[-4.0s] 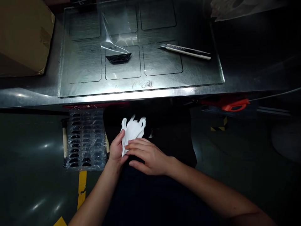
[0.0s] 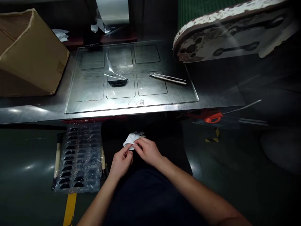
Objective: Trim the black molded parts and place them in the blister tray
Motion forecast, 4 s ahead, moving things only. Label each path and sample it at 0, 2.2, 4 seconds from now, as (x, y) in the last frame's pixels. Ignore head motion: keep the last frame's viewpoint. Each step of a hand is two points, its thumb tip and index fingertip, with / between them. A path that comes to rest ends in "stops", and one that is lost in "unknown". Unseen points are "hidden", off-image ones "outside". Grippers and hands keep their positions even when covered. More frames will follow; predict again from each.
left hand: (133, 154)/(133, 151) (136, 131)/(135, 128) (135, 125)/(140, 126)
right hand: (134, 145)/(134, 147) (132, 141)/(130, 139) (133, 162)/(132, 163)

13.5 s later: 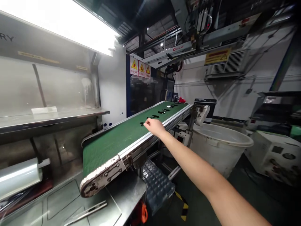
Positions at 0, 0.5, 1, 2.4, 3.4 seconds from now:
black molded part: (142, 124) (136, 119) hidden hidden hidden
right hand: (144, 126)/(146, 126) (134, 123)/(134, 122) unknown

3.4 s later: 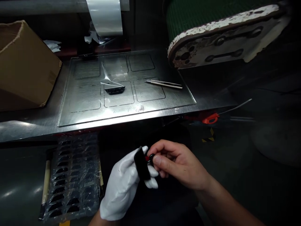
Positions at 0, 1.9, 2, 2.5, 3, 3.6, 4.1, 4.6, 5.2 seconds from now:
black molded part: (142, 164) hidden hidden hidden (147, 150) (109, 172) (111, 168) (111, 170) (119, 168)
silver utility knife: (165, 83) (165, 83) (165, 83) (154, 84) (163, 138) (127, 159) (127, 171) (133, 158) (131, 151)
right hand: (151, 159)/(149, 158) outside (68, 92)/(66, 91) (165, 88)/(162, 84) (170, 142)/(159, 138) (128, 166)/(119, 161) (131, 174)/(120, 169) (135, 163)/(122, 157) (135, 155)/(127, 147)

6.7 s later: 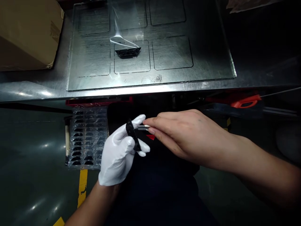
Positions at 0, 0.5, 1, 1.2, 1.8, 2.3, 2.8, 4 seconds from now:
black molded part: (133, 135) (134, 134) (134, 131) (134, 130) (132, 128) (130, 127) (130, 125) hidden
silver utility knife: (146, 128) (148, 133) (149, 136) (149, 135) (147, 131) (146, 134) (148, 132) hidden
left hand: (133, 133)/(140, 118) (134, 132)/(141, 120) (135, 129)/(141, 121) (134, 128)/(141, 123) (131, 125)/(136, 124) (128, 124)/(133, 122) (129, 124)/(132, 121) (145, 120)/(144, 120)
right hand: (151, 131)/(148, 131) (153, 135)/(146, 132) (156, 137)/(151, 136) (157, 136)/(153, 137) (155, 132)/(156, 134) (157, 136)/(157, 138) (155, 135)/(151, 132) unknown

